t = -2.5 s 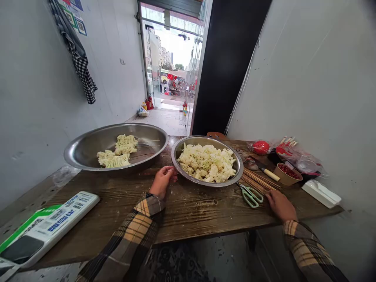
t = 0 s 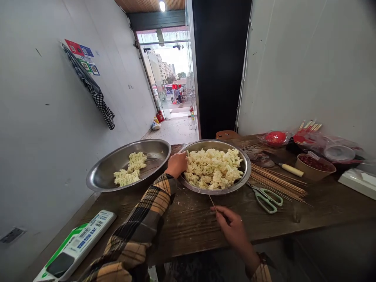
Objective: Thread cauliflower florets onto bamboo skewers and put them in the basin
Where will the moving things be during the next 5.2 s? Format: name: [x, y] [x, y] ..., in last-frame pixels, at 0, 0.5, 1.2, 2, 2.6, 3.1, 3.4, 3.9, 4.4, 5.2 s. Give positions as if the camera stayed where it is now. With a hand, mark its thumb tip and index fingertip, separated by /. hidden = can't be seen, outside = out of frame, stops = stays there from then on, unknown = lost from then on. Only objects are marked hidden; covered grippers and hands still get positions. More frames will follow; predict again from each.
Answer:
bamboo skewer: [214, 208] [214, 206] [213, 204] [205, 207] [204, 204] stops
cauliflower floret: hidden hidden [184, 172] [188, 175] [188, 175] [191, 176] [194, 177] [193, 177] [192, 178] [196, 181]
left hand: [186, 160]/[188, 156] [187, 158]/[189, 159] [180, 169]/[182, 169] [185, 176]/[185, 177] [184, 176]/[184, 179] [189, 179]/[188, 182] [191, 180]/[191, 183] [189, 178]/[189, 180] [188, 178]/[188, 181] [191, 185]/[194, 189]
right hand: [217, 213]/[210, 210] [216, 213]/[210, 211] [215, 214]/[211, 206] [206, 213]/[201, 200] [206, 212]/[201, 198] [207, 210]/[202, 197] [209, 212]/[203, 199] [207, 212]/[202, 199] [210, 213]/[203, 200] [210, 216]/[205, 205]

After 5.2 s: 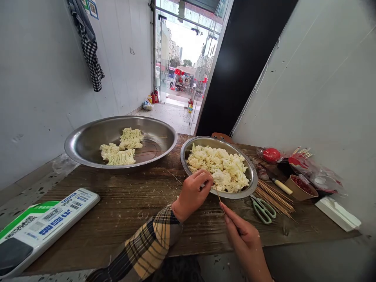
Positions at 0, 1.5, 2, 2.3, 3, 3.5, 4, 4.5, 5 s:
bamboo skewer: [222, 204] [216, 194] [219, 193] [240, 195] [264, 206] [245, 203] [227, 196] [231, 196] [233, 194]
cauliflower floret: [218, 179] [216, 176] [220, 177] [243, 181] [266, 194] [246, 191] [227, 185] [231, 187] [234, 185]
cauliflower floret: hidden hidden hidden hidden hidden [230, 165] [215, 172] [211, 169] [214, 155]
left hand: [211, 181]/[214, 187] [212, 174]/[214, 176] [215, 177]/[215, 178] [218, 176]/[220, 172] [244, 187]/[243, 185] [224, 161]/[220, 163] [212, 162]/[211, 167] [212, 173]/[211, 164] [218, 154]/[218, 146]
right hand: [226, 219]/[220, 205] [216, 199]/[211, 188] [217, 189]/[210, 199] [241, 195]/[233, 187] [266, 208]/[254, 196] [246, 206]/[237, 195] [226, 202]/[220, 193] [230, 203]/[223, 196] [234, 200]/[228, 191]

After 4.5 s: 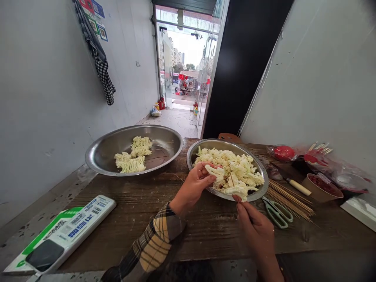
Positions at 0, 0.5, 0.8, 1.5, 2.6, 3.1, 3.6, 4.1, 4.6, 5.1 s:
bamboo skewer: [239, 200] [241, 198] [243, 198] [235, 199] [233, 200] [235, 199] [236, 200] [236, 200] [234, 195] [229, 197]
cauliflower floret: [238, 190] [241, 188] [240, 187] [234, 189] [233, 191] [234, 189] [234, 191] [235, 191] [233, 188] [228, 187]
cauliflower floret: [216, 173] [218, 159] [222, 163] [220, 169] [220, 170] [222, 169] [224, 175] [225, 177] [228, 181] [227, 180]
left hand: [217, 177]/[215, 167] [221, 158]/[222, 149] [221, 164]/[223, 160] [223, 172]/[222, 164] [222, 173]/[220, 167] [225, 173]/[222, 168] [223, 173]/[221, 173] [224, 175]/[221, 176] [226, 179]/[224, 179] [227, 175]/[226, 179]
right hand: [237, 207]/[231, 199] [241, 204]/[235, 194] [243, 204]/[235, 196] [236, 203]/[227, 199] [234, 205]/[226, 199] [235, 202]/[228, 197] [238, 206]/[229, 201] [238, 206]/[229, 200] [235, 196]/[227, 193] [230, 200]/[220, 195]

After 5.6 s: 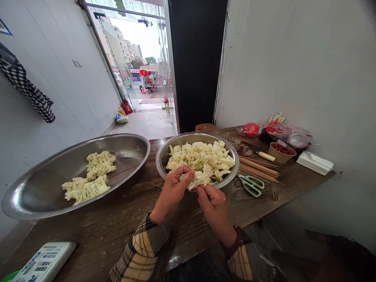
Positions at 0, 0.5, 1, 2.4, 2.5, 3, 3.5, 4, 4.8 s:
bamboo skewer: [201, 190] [231, 190] [233, 195] [226, 198] [222, 196] [212, 197] [209, 202] [209, 200] [211, 199]
cauliflower floret: [201, 182] [229, 182] [230, 187] [221, 190] [217, 188] [208, 190] [205, 195] [205, 194] [207, 193]
cauliflower floret: [199, 176] [225, 176] [225, 181] [216, 185] [212, 182] [203, 186] [199, 190] [200, 189] [202, 188]
cauliflower floret: hidden hidden hidden [211, 157] [205, 159] [194, 163] [190, 165] [189, 165] [193, 165]
left hand: [195, 173]/[193, 179] [183, 165]/[186, 162] [183, 163]/[184, 161] [211, 162]/[204, 157] [206, 163]/[199, 158] [190, 166]/[189, 165] [185, 169]/[184, 169] [186, 170]/[183, 171] [189, 175]/[189, 174]
right hand: [199, 189]/[198, 203] [231, 189]/[225, 192] [233, 193]/[226, 197] [226, 198]/[228, 216] [221, 194]/[222, 210] [211, 198]/[214, 211] [207, 203]/[212, 218] [207, 202]/[209, 215] [209, 200]/[213, 213]

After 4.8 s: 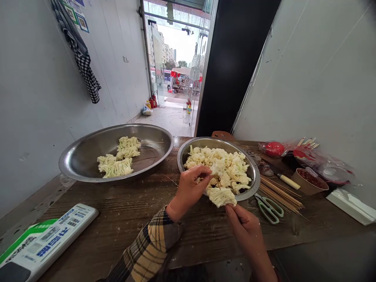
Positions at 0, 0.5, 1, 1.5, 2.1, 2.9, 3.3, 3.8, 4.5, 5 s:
bamboo skewer: [228, 207] [229, 206] [229, 201] [219, 200] [222, 198] [274, 211] [300, 218] [297, 219] [242, 214] [236, 212]
cauliflower floret: [224, 200] [226, 199] [226, 194] [217, 192] [218, 190] [272, 197] [300, 200] [292, 203] [237, 204] [231, 204]
cauliflower floret: [220, 193] [222, 193] [223, 188] [215, 186] [216, 183] [266, 188] [292, 191] [282, 193] [231, 197] [226, 197]
cauliflower floret: [217, 168] [220, 171] [223, 176] [218, 175] [219, 173] [270, 180] [296, 183] [282, 184] [230, 186] [226, 185]
long-stemmed cauliflower floret: hidden hidden hidden hidden hidden hidden hidden [226, 161] [217, 169] [213, 172]
left hand: [212, 177]/[212, 176] [214, 179]/[213, 180] [218, 180]/[216, 179] [215, 175]/[216, 176] [212, 172]/[211, 179] [216, 168]/[217, 167] [228, 163]/[222, 166] [224, 166]/[222, 163] [216, 175]/[215, 170] [209, 177]/[209, 172]
right hand: [226, 208]/[227, 222] [229, 207]/[231, 221] [227, 199]/[226, 214] [218, 200]/[215, 209] [218, 197]/[214, 208] [265, 204]/[255, 201] [284, 206]/[273, 203] [273, 210]/[262, 213] [235, 213]/[228, 218] [231, 213]/[223, 214]

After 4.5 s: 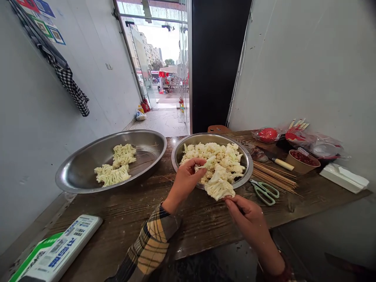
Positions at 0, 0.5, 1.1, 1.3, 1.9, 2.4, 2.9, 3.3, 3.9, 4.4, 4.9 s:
bamboo skewer: [227, 201] [222, 200] [205, 217] [204, 211] [194, 248] stops
cauliflower floret: [223, 193] [218, 193] [200, 211] [199, 205] [186, 229] stops
cauliflower floret: [219, 187] [215, 188] [197, 208] [196, 203] [186, 222] stops
cauliflower floret: [219, 177] [215, 177] [196, 199] [195, 197] [188, 214] stops
long-stemmed cauliflower floret: [207, 164] [203, 166] [189, 162] [192, 162] [199, 164] [193, 162] [198, 165] [200, 167] [197, 171] [193, 166] [191, 164]
green-handled scissors: [263, 190] [263, 190] [263, 190] [263, 190] [260, 190] [268, 192] [253, 190] [237, 187] [230, 184] [264, 175] [265, 198]
left hand: [206, 169]/[206, 164] [201, 171]/[200, 168] [189, 162]/[188, 160] [192, 164]/[190, 162] [196, 169]/[197, 166] [193, 166]/[192, 163] [197, 168]/[197, 165] [199, 171]/[199, 168] [200, 174]/[201, 172] [196, 170]/[194, 166] [188, 165]/[189, 163]
right hand: [227, 201]/[222, 207] [224, 202]/[218, 204] [207, 217]/[206, 226] [205, 212]/[202, 216] [258, 192]/[256, 188] [273, 198]/[271, 189] unknown

